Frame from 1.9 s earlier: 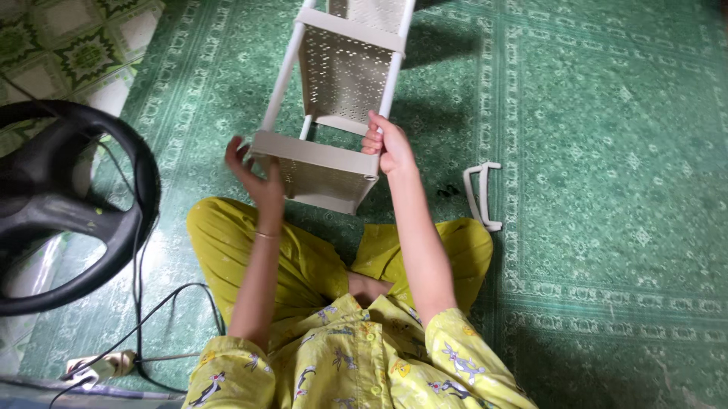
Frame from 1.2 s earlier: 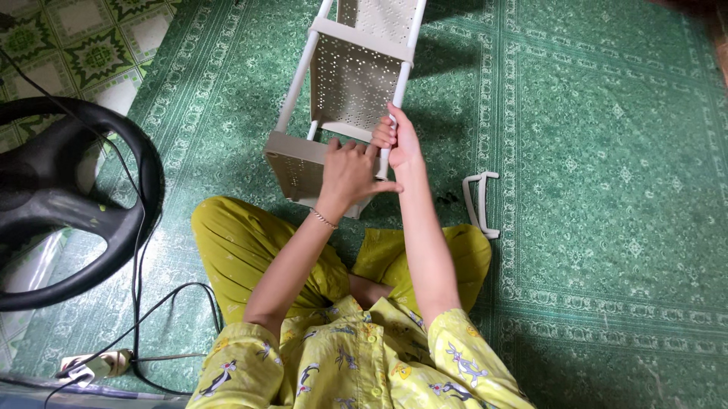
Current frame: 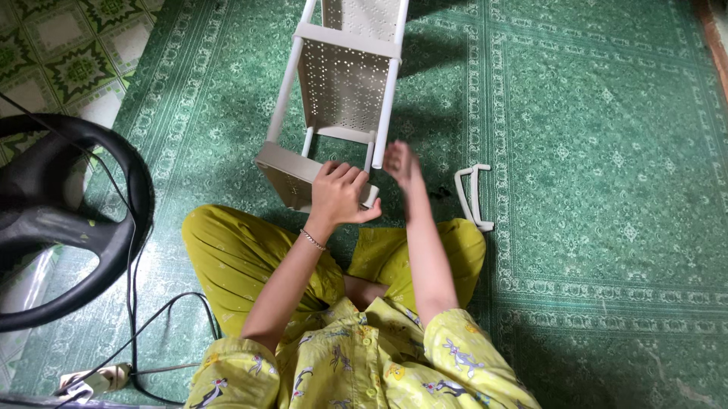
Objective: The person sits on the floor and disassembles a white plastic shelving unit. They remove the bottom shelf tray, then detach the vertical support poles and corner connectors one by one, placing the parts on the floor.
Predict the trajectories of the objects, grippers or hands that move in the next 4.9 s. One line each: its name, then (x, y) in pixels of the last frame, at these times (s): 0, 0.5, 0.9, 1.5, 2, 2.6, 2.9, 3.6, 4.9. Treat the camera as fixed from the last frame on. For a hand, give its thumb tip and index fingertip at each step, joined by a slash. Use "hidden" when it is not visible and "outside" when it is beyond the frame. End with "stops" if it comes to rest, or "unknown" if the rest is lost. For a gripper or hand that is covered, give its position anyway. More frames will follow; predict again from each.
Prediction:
white plastic shelving unit: (347, 66) (347, 74) (356, 79) (348, 87) (335, 82) (336, 80) (336, 81) (338, 83) (334, 67)
perforated plastic shelf tray: (309, 184) (302, 186) (335, 192) (324, 196) (293, 178) (292, 175) (293, 182) (305, 190) (316, 170)
white support pole: (307, 143) (327, 143) (375, 161) (384, 161) hidden hidden hidden (376, 165) (401, 125)
white support pole: (369, 155) (383, 173) (414, 149) (401, 142) (381, 138) (382, 135) (382, 136) (393, 138) (354, 85)
white support pole: (284, 89) (259, 91) (269, 118) (278, 142) (266, 129) (266, 128) (266, 128) (271, 138) (303, 130)
white support pole: (384, 114) (356, 98) (281, 97) (264, 119) (245, 101) (245, 101) (245, 101) (253, 109) (244, 114)
left hand: (378, 201)/(359, 182) (341, 179)/(326, 167) (266, 157)/(267, 150) (260, 169)/(238, 162) (357, 186)/(344, 188) (358, 186)/(357, 187) (361, 189)/(359, 189) (374, 199)/(375, 200) (323, 146)/(332, 147)
right hand: (400, 141)/(390, 148) (372, 178)/(372, 187) (407, 158)/(413, 175) (393, 151)/(400, 167) (371, 147)/(374, 163) (378, 135)/(379, 157) (379, 135)/(381, 157) (393, 136)/(396, 157) (397, 141)/(398, 157)

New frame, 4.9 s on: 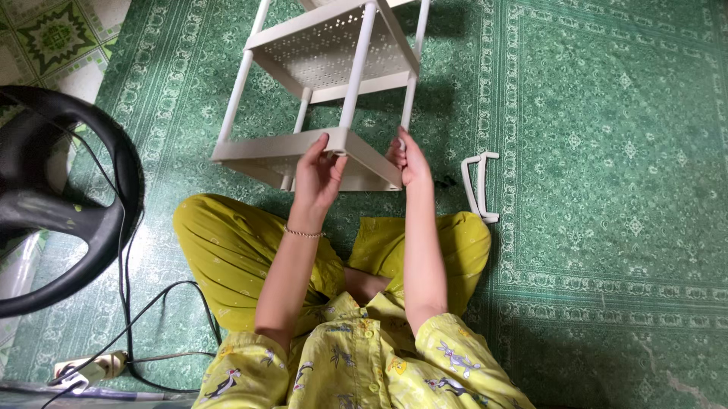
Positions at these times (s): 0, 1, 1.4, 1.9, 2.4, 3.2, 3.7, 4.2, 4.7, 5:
white plastic shelving unit: (336, 48) (359, 47) (359, 49) (362, 44) (375, 36) (370, 42) stops
perforated plastic shelf tray: (313, 162) (339, 158) (334, 156) (329, 153) (341, 166) (289, 174) (235, 144) (212, 108) (224, 110) (202, 111)
white support pole: (406, 114) (403, 78) (405, 84) (404, 83) (423, 82) stops
white support pole: (357, 68) (296, 54) (298, 52) (298, 52) (320, 49) (315, 58) stops
white support pole: (300, 116) (375, 119) (377, 125) (377, 125) (382, 131) (379, 150) stops
white support pole: (234, 97) (311, 106) (314, 107) (314, 107) (317, 116) (313, 132) stops
left hand: (322, 136)/(332, 138) (265, 126)/(276, 121) (365, 133)/(325, 129) (386, 142)/(384, 144) (391, 183)/(387, 179) (273, 168)/(282, 169) (195, 129)/(209, 121) (190, 123)/(174, 113) (214, 150)/(202, 139) (224, 152)/(218, 143)
right hand: (401, 129)/(401, 145) (394, 89)/(393, 104) (399, 78)/(399, 94) (397, 70)/(400, 94) (419, 67)/(430, 93) (427, 137)/(420, 133) (332, 187)/(335, 167) (294, 152)/(300, 140) (261, 149)/(275, 138) (259, 165)/(257, 155)

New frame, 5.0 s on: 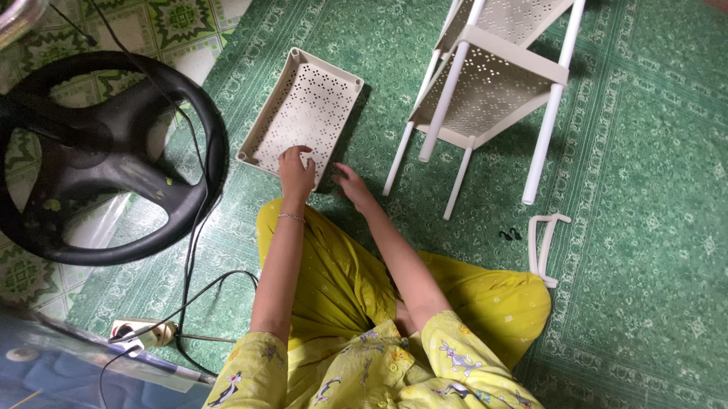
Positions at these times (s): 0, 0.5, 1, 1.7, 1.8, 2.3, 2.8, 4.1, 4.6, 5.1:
white plastic shelving unit: (491, 82) (491, 82) (491, 82) (474, 103) (471, 102) (474, 103) (475, 106) (473, 110) (476, 112) (481, 114)
white support pole: (543, 143) (543, 143) (543, 143) (533, 160) (529, 159) (532, 160) (531, 163) (526, 166) (538, 176) (495, 183)
white support pole: (444, 102) (444, 102) (441, 114) (424, 129) (420, 128) (422, 126) (424, 129) stops
left hand: (310, 160)/(307, 151) (318, 158)/(325, 151) (424, 120)/(431, 114) (413, 130)/(425, 135) (412, 131)/(424, 135) (414, 131)/(427, 135) (413, 130)/(427, 135) (413, 133)/(426, 139) (412, 135)/(427, 140) (417, 135)/(433, 140)
right hand: (334, 176)/(334, 165) (402, 191)/(396, 185) (549, 193)/(508, 181) (533, 167)/(522, 192) (529, 166)/(516, 191) (535, 166)/(521, 186) (517, 169)/(507, 193) (508, 179)/(506, 190) (517, 180)/(514, 196) (482, 216)/(487, 220)

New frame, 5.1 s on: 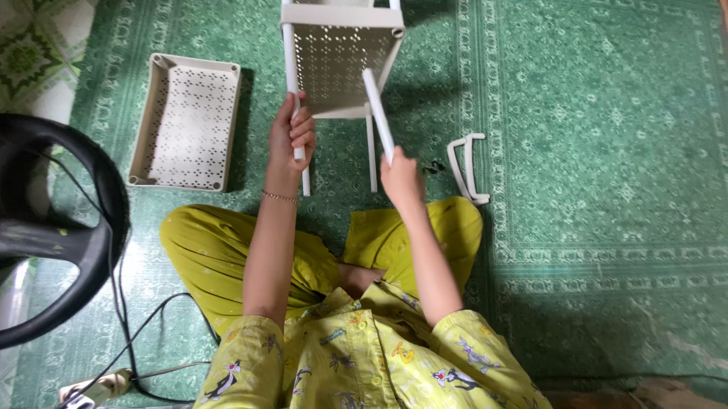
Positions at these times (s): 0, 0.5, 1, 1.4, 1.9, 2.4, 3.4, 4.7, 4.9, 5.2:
white support pole: (380, 119) (428, 143) (411, 151) (443, 148) stops
white support pole: (293, 91) (295, 90) (294, 90) (295, 91) (300, 100) (303, 103) (301, 100) (318, 121) (362, 125) (419, 133)
left hand: (285, 97)/(301, 95) (290, 98)/(304, 98) (289, 98)/(302, 98) (290, 100)/(305, 99) (300, 107)/(318, 114) (288, 83)/(265, 55) (296, 57)/(280, 20) (290, 65)/(271, 22) (288, 63)/(274, 27) (285, 64)/(273, 29)
right hand: (387, 157)/(395, 159) (411, 165)/(416, 165) (407, 178)/(419, 173) (432, 171)/(441, 169) (413, 159)/(418, 159) (357, 123)/(347, 132) (302, 120)/(307, 145) (330, 165)/(331, 165) (362, 160)/(367, 168) (402, 165)/(406, 168)

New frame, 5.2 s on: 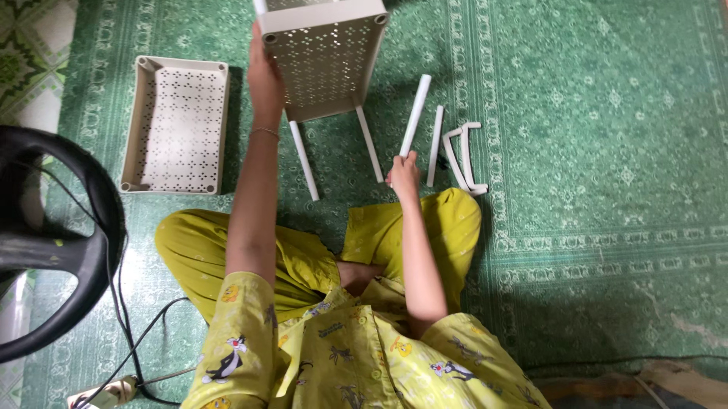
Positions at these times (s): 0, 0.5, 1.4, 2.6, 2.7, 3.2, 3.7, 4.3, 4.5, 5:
white plastic shelving unit: (322, 57) (321, 59) (320, 65) (319, 65) (319, 65) (315, 84) (312, 82) stops
white support pole: (370, 144) (370, 144) (369, 144) (410, 139) (410, 138) (399, 135) (401, 129) stops
white support pole: (304, 160) (304, 160) (304, 160) (358, 168) (363, 168) (382, 164) stops
left hand: (272, 58)/(256, 22) (264, 61)/(249, 25) (272, 68)/(253, 33) (258, 99)/(247, 93) (263, 108)/(254, 104) (296, 131)/(294, 134) (363, 99)/(363, 77) (357, 86)/(363, 78) stops
right hand: (398, 156)/(402, 158) (419, 155)/(427, 151) (362, 168)/(377, 162) (421, 148)/(415, 165) (421, 149)/(414, 166) (406, 149)/(402, 167) (407, 151)/(407, 170) (400, 157)/(401, 173) (403, 155)/(405, 172) (394, 160)/(400, 174)

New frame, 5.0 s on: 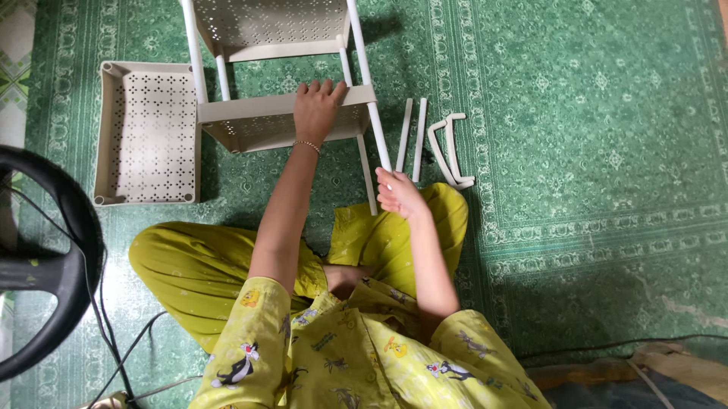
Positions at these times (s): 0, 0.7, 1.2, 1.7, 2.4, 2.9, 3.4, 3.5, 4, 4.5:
white plastic shelving unit: (282, 93) (284, 91) (282, 91) (280, 93) (274, 95) (298, 83) (265, 97) (268, 94) stops
white support pole: (382, 150) (422, 153) (395, 132) (404, 128) (391, 137) stops
white support pole: (367, 175) (367, 175) (367, 175) (367, 175) (362, 179) (390, 141) (351, 143) (352, 142) (349, 147) (352, 141)
left hand: (333, 96)/(340, 86) (330, 93)/(339, 83) (329, 93)/(336, 84) (328, 93)/(334, 86) (319, 96)/(325, 88) (252, 88)/(252, 62) (223, 121)/(184, 108) (249, 95)/(232, 80) (321, 73)/(293, 54) (289, 58)/(293, 49)
right hand: (379, 170)/(386, 185) (406, 180)/(408, 174) (385, 161)/(399, 147) (397, 140)/(411, 134) (359, 179)/(366, 175) (390, 140)/(389, 148) (349, 140)/(351, 143) (349, 140)/(351, 143) (350, 134)/(345, 145) (351, 143)/(360, 160)

